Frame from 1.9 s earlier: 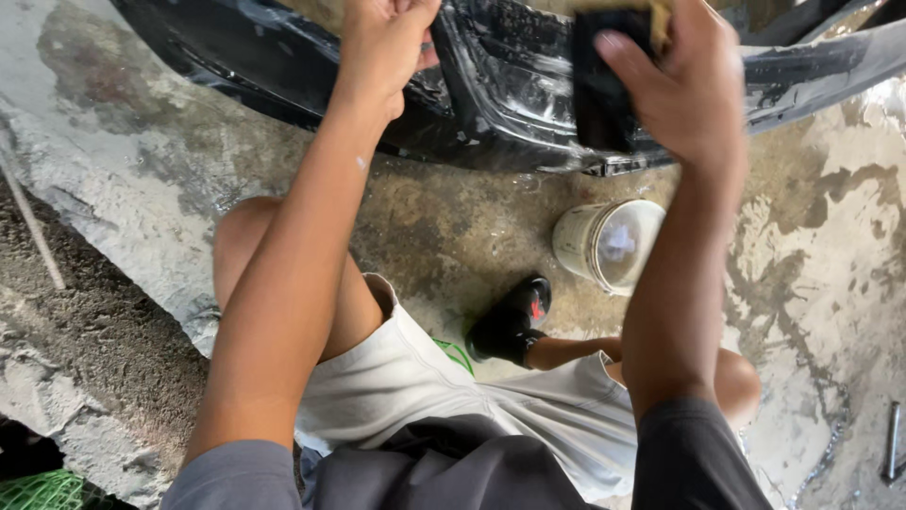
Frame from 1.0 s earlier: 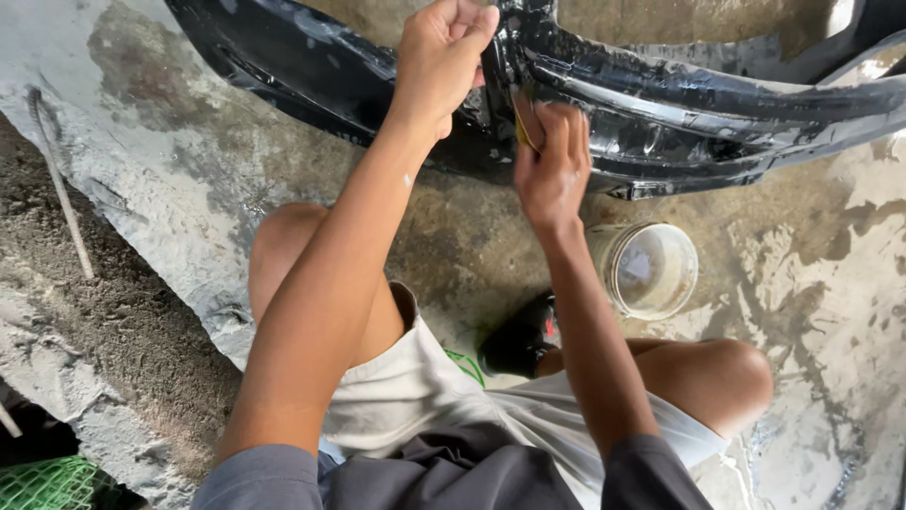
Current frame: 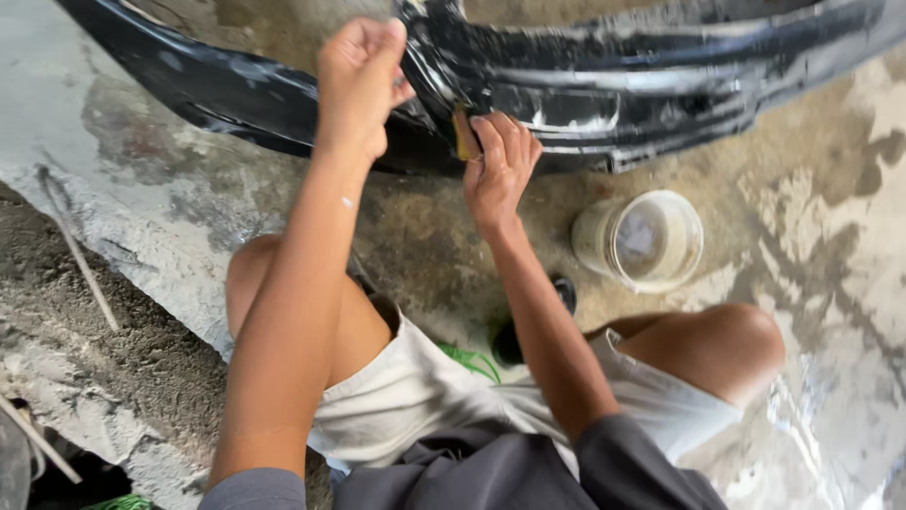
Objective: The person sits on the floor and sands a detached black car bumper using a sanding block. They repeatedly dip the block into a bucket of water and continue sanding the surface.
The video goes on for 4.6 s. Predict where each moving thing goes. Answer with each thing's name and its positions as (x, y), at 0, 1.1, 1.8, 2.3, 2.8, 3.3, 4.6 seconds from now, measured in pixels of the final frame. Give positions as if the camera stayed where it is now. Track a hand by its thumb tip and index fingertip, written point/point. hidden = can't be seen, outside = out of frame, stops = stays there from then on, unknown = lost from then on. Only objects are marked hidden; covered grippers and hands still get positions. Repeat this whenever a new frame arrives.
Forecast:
sanding block wrapped in black and yellow sandpaper: (469, 133) (577, 153) (463, 126) (454, 109) (502, 149) (484, 144) (543, 122)
left hand: (399, 27)/(395, 52) (381, 20)/(381, 43) (395, 22)/(394, 48) (402, 18)/(400, 45) (386, 20)/(382, 46) (386, 19)/(384, 45) (405, 15)/(406, 40)
right hand: (475, 155)/(476, 134) (580, 152)/(586, 136) (464, 126)/(468, 103) (461, 125)/(465, 89) (511, 153)/(504, 162) (492, 145)/(491, 117) (548, 126)/(543, 112)

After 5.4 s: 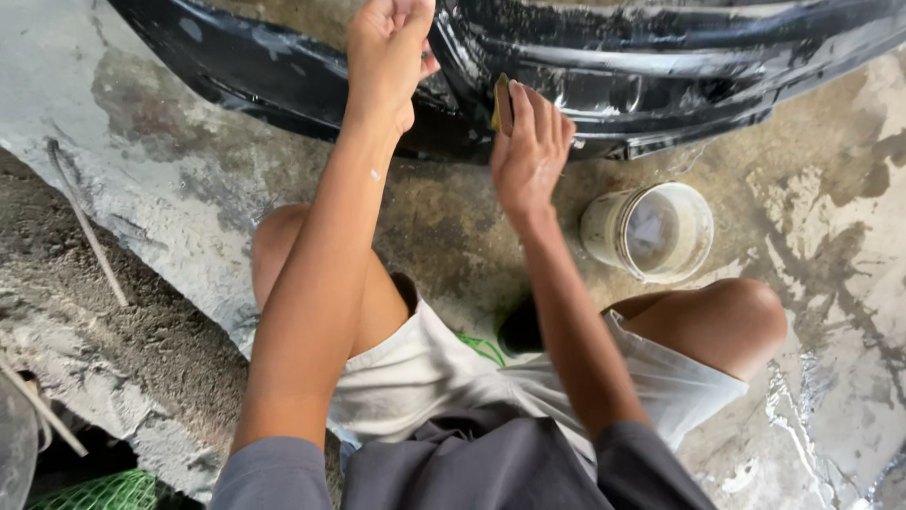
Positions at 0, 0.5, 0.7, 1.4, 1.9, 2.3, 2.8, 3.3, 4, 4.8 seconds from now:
black car bumper: (583, 82) (598, 80) (603, 73) (593, 81) (594, 82) (571, 83) (592, 82) (593, 80) (570, 85) (570, 85)
sanding block wrapped in black and yellow sandpaper: (507, 106) (530, 100) (552, 107) (516, 86) (514, 90) (635, 103) (510, 96) (515, 96) (576, 182) (567, 178)
left hand: outside/(427, 18) outside/(432, 22) outside/(445, 23) outside/(446, 15) outside/(437, 12) outside/(439, 21) outside/(434, 14) outside/(435, 15) (489, 46)/(474, 26) (576, 159)/(567, 150)
right hand: (509, 122)/(516, 88) (531, 98)/(548, 75) (561, 109)/(564, 73) (526, 114)/(531, 65) (539, 103)/(536, 64) (640, 107)/(662, 77) (504, 104)/(534, 76) (504, 117)/(525, 79) (603, 151)/(597, 153) (591, 160)/(601, 128)

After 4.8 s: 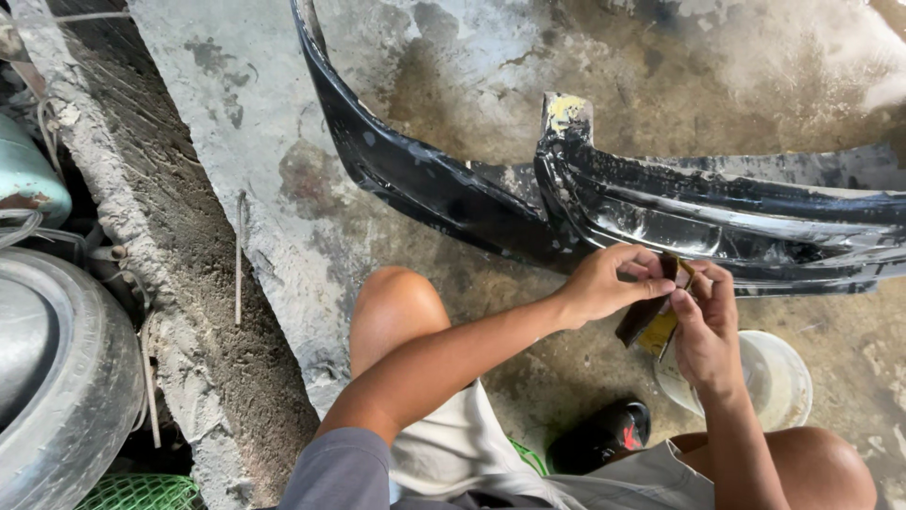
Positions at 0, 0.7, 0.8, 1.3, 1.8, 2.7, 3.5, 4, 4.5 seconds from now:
sanding block wrapped in black and yellow sandpaper: (654, 305) (644, 305) (640, 305) (638, 314) (642, 310) (635, 308) (654, 296) (650, 301) (641, 300)
left hand: (665, 289)/(657, 280) (660, 294)/(643, 273) (655, 298)/(640, 273) (665, 301)/(649, 290) (665, 312)/(637, 296) (651, 296)/(617, 278) (661, 282)/(641, 243) (662, 290)/(654, 246) (666, 297)/(646, 254)
right hand: (681, 293)/(693, 266) (644, 328)/(672, 266) (641, 330)/(668, 269) (648, 321)/(673, 268) (651, 320)/(671, 268) (638, 321)/(657, 265) (691, 297)/(687, 286) (677, 298)/(671, 291) (670, 301)/(667, 290)

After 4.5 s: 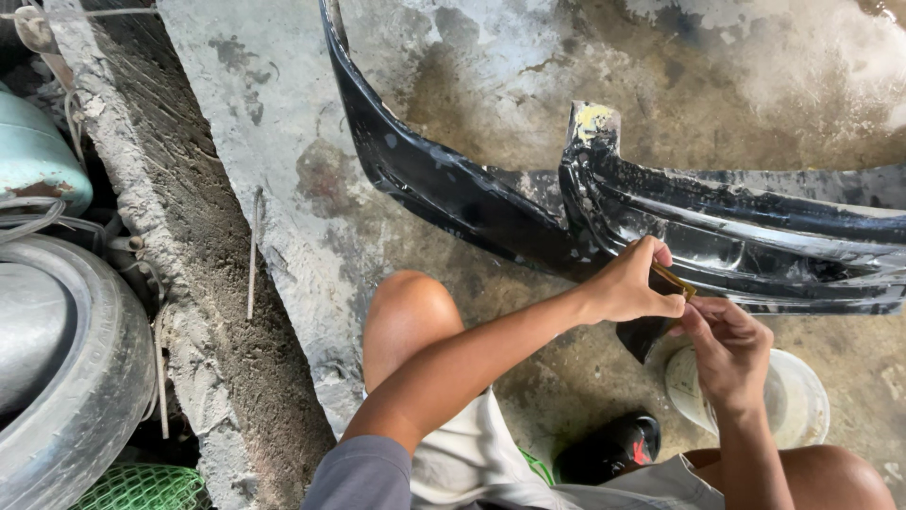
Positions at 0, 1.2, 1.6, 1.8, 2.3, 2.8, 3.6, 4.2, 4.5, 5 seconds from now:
sanding block wrapped in black and yellow sandpaper: (657, 309) (640, 332) (639, 337) (633, 341) (634, 336) (790, 417) (830, 382) (628, 252) (594, 235) (598, 247)
left hand: (682, 307)/(663, 262) (659, 350)/(678, 318) (672, 336)/(683, 311) (652, 337)/(664, 316) (651, 356)/(668, 315) (534, 141)/(523, 116) (543, 161)/(539, 148) (589, 152)/(574, 129) (593, 156)/(579, 139) (596, 156)/(582, 134)
right hand: (686, 310)/(684, 299) (654, 350)/(666, 341) (665, 338)/(678, 314) (652, 348)/(660, 320) (647, 356)/(655, 324) (768, 404)/(784, 400) (802, 392)/(827, 371) (622, 274)/(628, 257) (585, 258)/(599, 242) (590, 267)/(606, 251)

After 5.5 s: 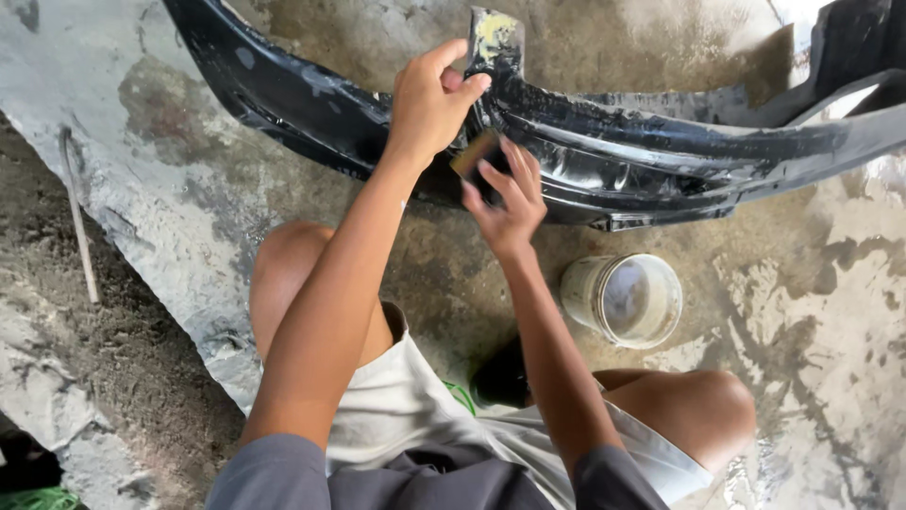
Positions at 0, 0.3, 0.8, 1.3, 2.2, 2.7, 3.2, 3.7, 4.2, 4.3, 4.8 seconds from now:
black car bumper: (580, 164) (577, 163) (577, 165) (586, 169) (585, 166) (595, 165) (599, 163) (603, 162) (586, 165) stops
sanding block wrapped in black and yellow sandpaper: (481, 159) (526, 199) (512, 202) (538, 196) (511, 151) (533, 159) (547, 164) (571, 172) (497, 144) stops
right hand: (465, 182)/(483, 165) (511, 210)/(524, 195) (496, 211)/(508, 197) (511, 199)/(527, 185) (510, 173)/(525, 153) (517, 173)/(531, 151) (530, 175)/(541, 156) (561, 188)/(576, 170) (487, 153)/(504, 135) (491, 151)/(507, 133) (478, 159)/(496, 146)

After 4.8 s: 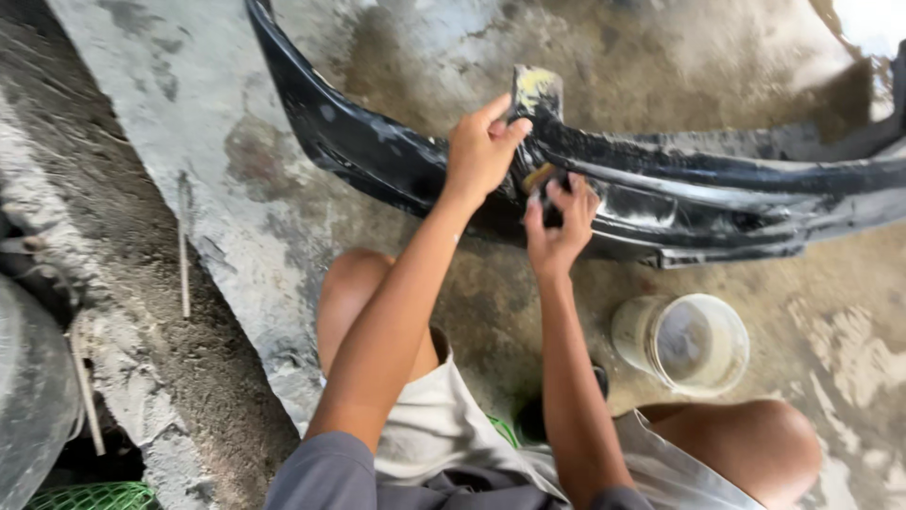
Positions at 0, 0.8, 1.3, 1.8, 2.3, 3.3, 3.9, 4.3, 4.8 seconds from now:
sanding block wrapped in black and yellow sandpaper: (546, 190) (560, 190) (563, 186) (566, 189) (560, 189) (580, 189) (574, 189) (568, 189) (586, 190)
left hand: (528, 126)/(510, 100) (535, 126)/(517, 98) (541, 125)/(528, 97) (544, 126)/(527, 95) (545, 125)/(526, 95) stops
right hand: (528, 200)/(545, 188) (551, 186)/(570, 175) (558, 189)/(572, 181) (560, 195)/(573, 181) (558, 194)/(571, 180) (563, 191)/(577, 178) (559, 196)/(573, 183) (560, 196)/(576, 179) (569, 186)/(583, 176)

